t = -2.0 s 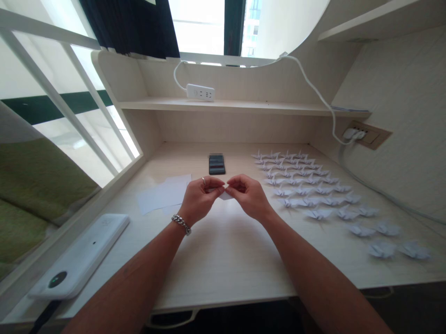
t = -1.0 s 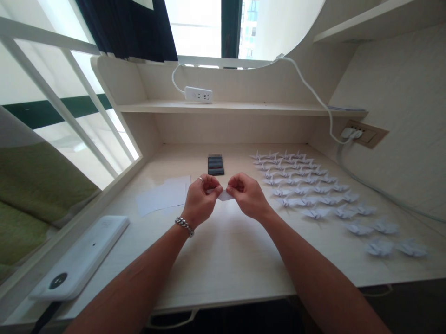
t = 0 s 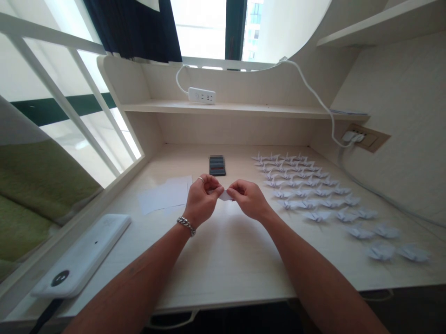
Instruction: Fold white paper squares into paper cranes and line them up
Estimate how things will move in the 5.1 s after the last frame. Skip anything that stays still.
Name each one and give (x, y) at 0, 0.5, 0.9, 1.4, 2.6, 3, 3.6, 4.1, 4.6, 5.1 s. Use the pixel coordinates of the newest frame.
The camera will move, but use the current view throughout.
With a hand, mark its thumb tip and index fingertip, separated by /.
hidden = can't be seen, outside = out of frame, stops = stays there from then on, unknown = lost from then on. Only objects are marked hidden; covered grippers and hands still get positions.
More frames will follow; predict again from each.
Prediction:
partly folded white paper crane: (225, 195) (225, 193) (223, 197) (224, 182) (222, 186) (223, 187) (226, 193) (226, 192) (227, 193) (227, 196)
left hand: (224, 188)/(217, 184) (223, 187)/(217, 184) (225, 190)/(219, 185) (232, 190)/(225, 191) (226, 188)/(224, 180) (226, 189)/(225, 183) (230, 192)/(226, 190) stops
right hand: (227, 190)/(228, 195) (228, 189)/(228, 194) (224, 194)/(226, 199) (229, 183)/(229, 188) (228, 187)/(226, 181) (226, 188)/(226, 184) (224, 191)/(226, 190) stops

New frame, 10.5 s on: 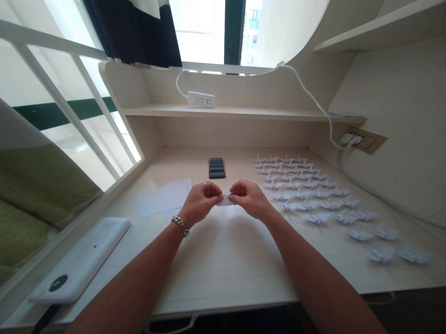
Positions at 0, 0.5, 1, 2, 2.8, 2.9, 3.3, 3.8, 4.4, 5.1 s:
right hand: (229, 198)/(230, 193) (231, 194)/(233, 191) (232, 194)/(232, 190) (222, 191)/(220, 190) (223, 194)/(225, 194) (224, 195)/(226, 194) (225, 196)/(226, 194) stops

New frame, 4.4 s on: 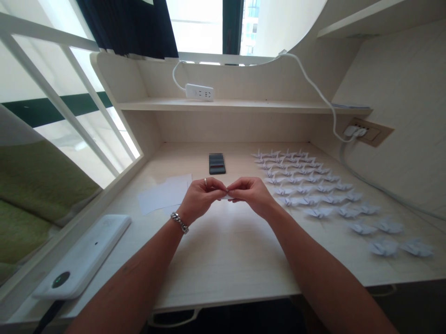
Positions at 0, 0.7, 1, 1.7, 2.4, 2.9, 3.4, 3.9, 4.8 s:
left hand: (226, 193)/(226, 193) (227, 192)/(225, 188) (229, 191)/(223, 187) (228, 190)/(222, 187) (225, 190)/(219, 187) (226, 191)/(221, 190) (224, 191)/(220, 189) (223, 189)/(218, 187) (226, 192)/(224, 187)

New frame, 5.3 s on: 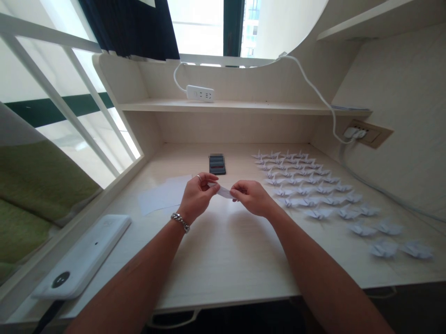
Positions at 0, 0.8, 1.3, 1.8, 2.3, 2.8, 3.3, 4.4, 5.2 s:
partly folded white paper crane: (224, 192) (226, 183) (226, 184) (227, 183) (225, 185) (226, 185) stops
left hand: (221, 186)/(218, 181) (228, 187)/(224, 186) (227, 188)/(225, 186) (227, 187)/(226, 183) (225, 187)/(221, 182) (226, 188)/(223, 187) (225, 188)/(225, 187) (231, 186)/(229, 183) (226, 184)/(226, 184)
right hand: (232, 192)/(231, 197) (228, 185)/(228, 185) (228, 185)/(229, 185) (228, 186)/(228, 186) (227, 188)/(226, 189) (227, 188)/(226, 189) (227, 188)/(223, 185) (229, 181)/(230, 181) (228, 183)/(228, 182)

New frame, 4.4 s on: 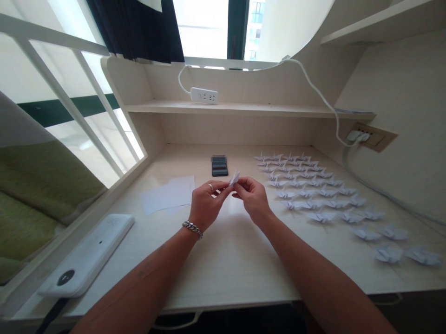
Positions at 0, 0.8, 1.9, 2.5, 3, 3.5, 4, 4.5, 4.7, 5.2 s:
partly folded white paper crane: (233, 183) (231, 184) (227, 188) (228, 193) (229, 197) (232, 199) (228, 193) (225, 193) (223, 191) (231, 187)
left hand: (234, 188)/(232, 184) (229, 185)/(229, 185) (229, 185)/(226, 188) (236, 189)/(230, 193) (236, 192)/(233, 196) (237, 197)/(234, 200) (232, 188)/(227, 192) (230, 186)/(225, 191) (228, 184)/(223, 190) (232, 192)/(227, 186)
right hand: (232, 183)/(233, 182) (231, 184)/(230, 184) (227, 189)/(227, 188) (226, 188)/(227, 188) (227, 188)/(229, 189) (230, 185)/(233, 189) (224, 189)/(230, 195) (223, 194)/(227, 199) (221, 194)/(224, 198) (233, 185)/(235, 180)

